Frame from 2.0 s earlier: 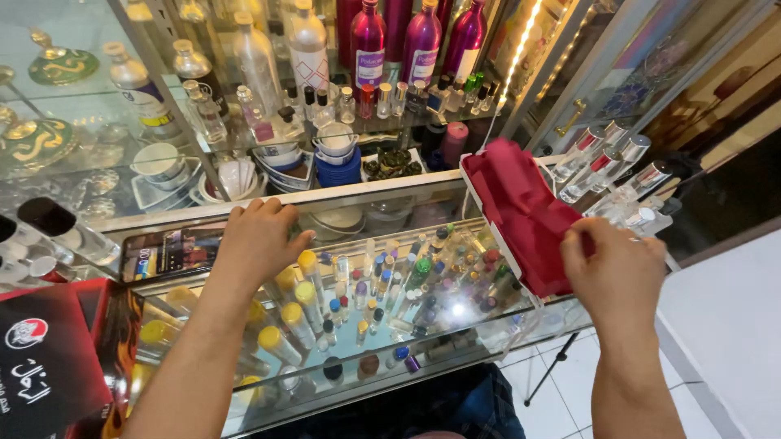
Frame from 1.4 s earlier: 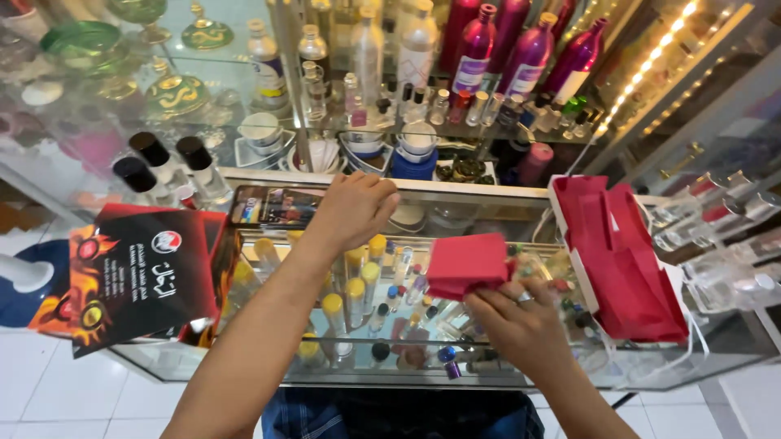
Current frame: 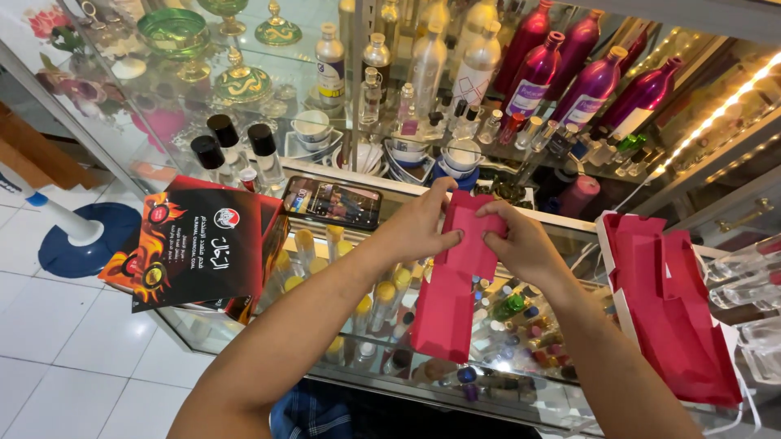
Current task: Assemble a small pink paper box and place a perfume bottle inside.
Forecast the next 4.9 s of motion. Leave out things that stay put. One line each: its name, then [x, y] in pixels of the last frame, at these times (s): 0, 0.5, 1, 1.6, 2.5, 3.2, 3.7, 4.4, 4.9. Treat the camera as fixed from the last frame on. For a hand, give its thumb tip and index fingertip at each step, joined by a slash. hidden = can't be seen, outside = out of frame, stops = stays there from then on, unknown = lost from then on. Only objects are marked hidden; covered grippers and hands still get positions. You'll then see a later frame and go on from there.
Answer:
pink paper box blank: [454, 276] [466, 282] [468, 284] [464, 286] [469, 299] stops
left hand: [461, 242]/[458, 191] [452, 240]/[456, 228] [473, 247]/[472, 229] [465, 255]/[473, 200] [469, 266]/[458, 235] [463, 267]/[453, 237] [461, 266]/[451, 238] [462, 256]/[453, 236] [463, 254]/[461, 230]
right hand: [488, 240]/[478, 217] [492, 243]/[488, 228] [496, 244]/[492, 231] [498, 251]/[493, 213] [479, 243]/[478, 229] [482, 242]/[480, 226] [471, 241]/[466, 222] [480, 242]/[468, 221] [480, 237]/[478, 221]

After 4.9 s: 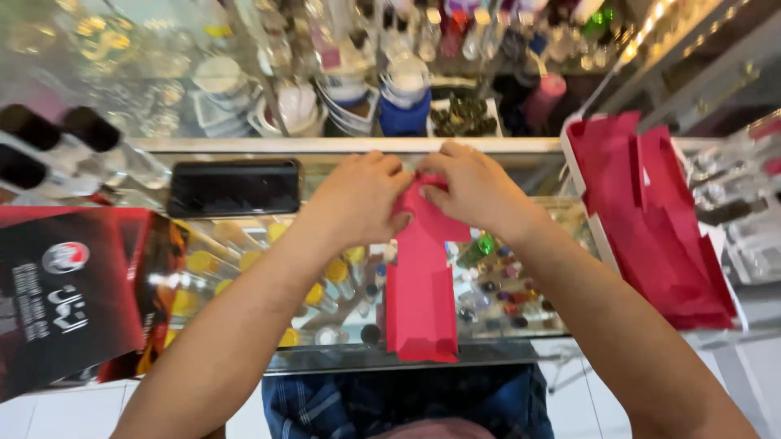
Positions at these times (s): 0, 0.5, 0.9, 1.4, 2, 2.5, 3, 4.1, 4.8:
pink paper box blank: [422, 266] [416, 268] [419, 284] [408, 273] [412, 270] [414, 270] stops
left hand: [408, 219]/[402, 188] [404, 222]/[399, 177] [404, 187]/[394, 178] [385, 178]/[394, 177] [387, 182]/[385, 177] [385, 203]/[374, 195] [385, 202]/[373, 201] [386, 203]/[376, 195] [394, 211]/[379, 193]
right hand: [426, 191]/[421, 172] [425, 187]/[429, 167] [425, 184]/[415, 184] [416, 178]/[415, 186] [421, 178]/[423, 184] [423, 191]/[416, 180] [415, 200]/[407, 188] [431, 196]/[435, 190] [421, 203]/[437, 176]

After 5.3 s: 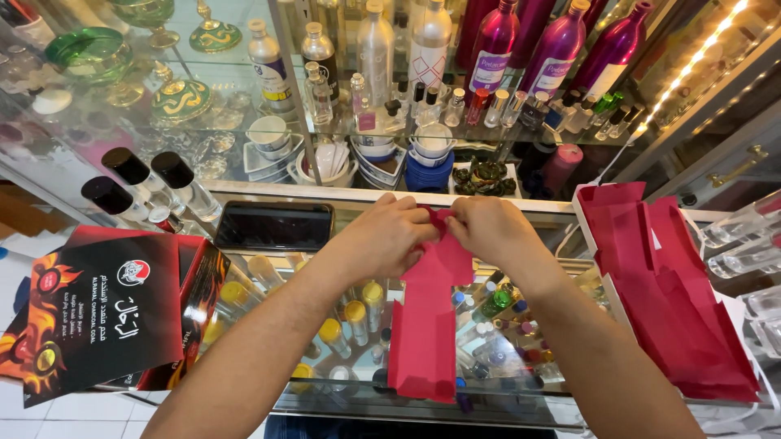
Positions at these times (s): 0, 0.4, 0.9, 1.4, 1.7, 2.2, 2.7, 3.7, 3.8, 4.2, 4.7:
pink paper box blank: [427, 302] [410, 295] [405, 293] [405, 292] stops
left hand: [421, 257]/[427, 242] [425, 263]/[426, 228] [422, 256]/[423, 229] [421, 264]/[427, 227] stops
right hand: [452, 222]/[456, 219] [453, 224]/[442, 199] [440, 238]/[441, 229] [433, 253]/[441, 219] [433, 275]/[435, 222] [433, 272]/[431, 203] [430, 276]/[431, 199] [432, 257]/[432, 192] [434, 248]/[434, 188] [431, 247]/[437, 185] [435, 223]/[441, 177]

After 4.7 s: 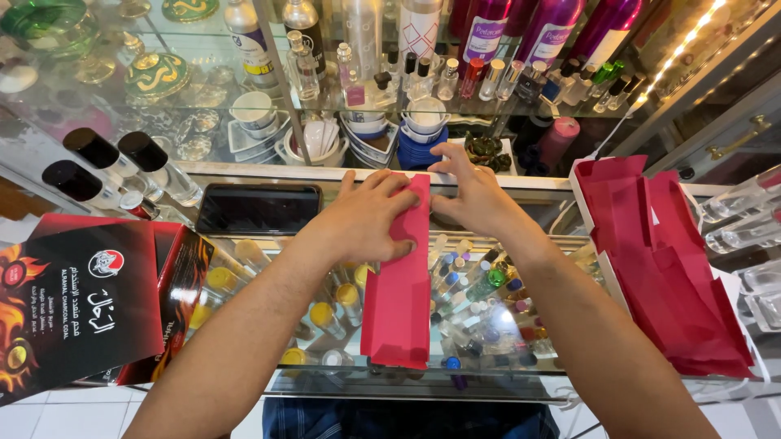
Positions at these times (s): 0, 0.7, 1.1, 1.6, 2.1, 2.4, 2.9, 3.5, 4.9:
pink paper box blank: [402, 271] [402, 271] [407, 277] [423, 269] stops
left hand: [412, 246]/[417, 202] [413, 247]/[416, 204] [415, 245]/[416, 190] [380, 202]/[391, 194] [406, 239]/[413, 194] [402, 254]/[409, 208] [406, 224]/[405, 204] [401, 240]/[406, 210] [403, 228]/[404, 208]
right hand: [428, 203]/[433, 153] [432, 190]/[433, 158] [416, 215]/[419, 192] [420, 209]/[417, 186] stops

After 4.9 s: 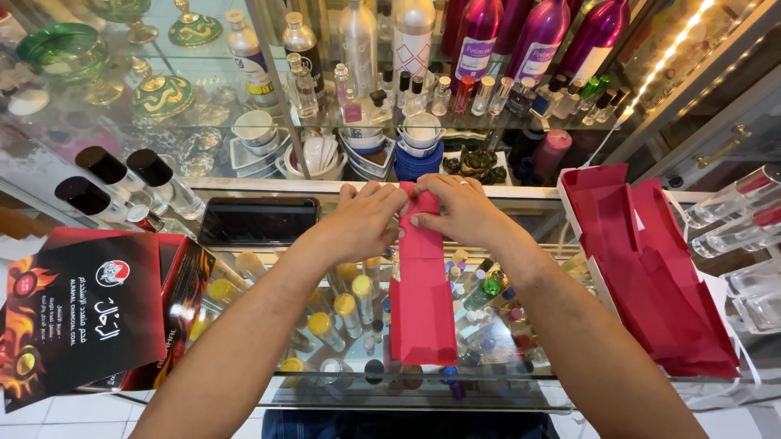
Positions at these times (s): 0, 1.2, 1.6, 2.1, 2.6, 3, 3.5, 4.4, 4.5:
left hand: [397, 237]/[398, 218] [402, 215]/[391, 195] [395, 208]/[392, 192] [395, 196]/[392, 186] [407, 228]/[412, 203] [405, 230]/[410, 201] [420, 231]/[407, 204] [394, 231]/[394, 199] [396, 231]/[393, 208]
right hand: [415, 221]/[412, 196] [398, 252]/[410, 178] [400, 252]/[411, 179] [396, 250]/[412, 178] [407, 252]/[409, 178] [419, 234]/[412, 192] [424, 239]/[410, 182] [410, 243]/[404, 212] [419, 233]/[418, 213]

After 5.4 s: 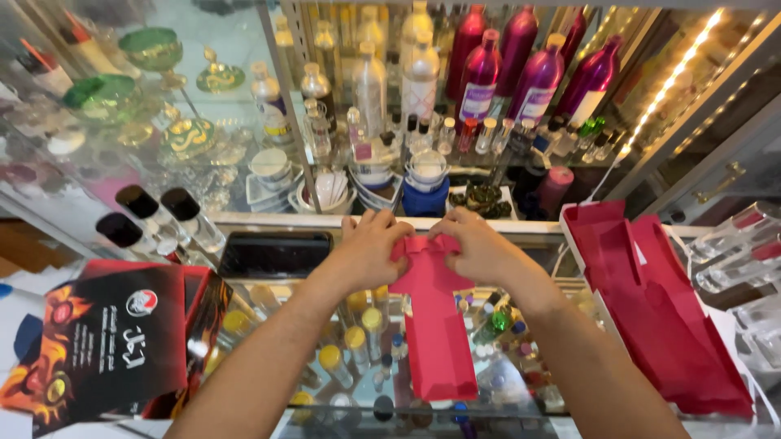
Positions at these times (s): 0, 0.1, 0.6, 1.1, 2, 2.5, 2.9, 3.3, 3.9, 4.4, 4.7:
pink paper box blank: [434, 313] [433, 316] [431, 304] [438, 279] [434, 257] [428, 246] [428, 252] [431, 257] [426, 268] [427, 276] [426, 280]
left hand: [405, 264]/[411, 238] [406, 267]/[397, 243] [406, 264]/[411, 230] [410, 259]/[415, 208] [407, 284]/[412, 222] [407, 266]/[409, 221] [412, 246]/[393, 197] [418, 238]/[386, 191] [407, 228]/[420, 225] [403, 246]/[416, 237] [398, 257]/[414, 248]
right hand: [451, 260]/[437, 240] [449, 259]/[449, 236] [451, 259]/[438, 241] [447, 230]/[441, 219] [447, 267]/[435, 207] [435, 254]/[463, 176] [436, 244]/[436, 227] [438, 244]/[446, 232] [437, 271]/[439, 224] [450, 264]/[441, 242] [464, 269]/[444, 254]

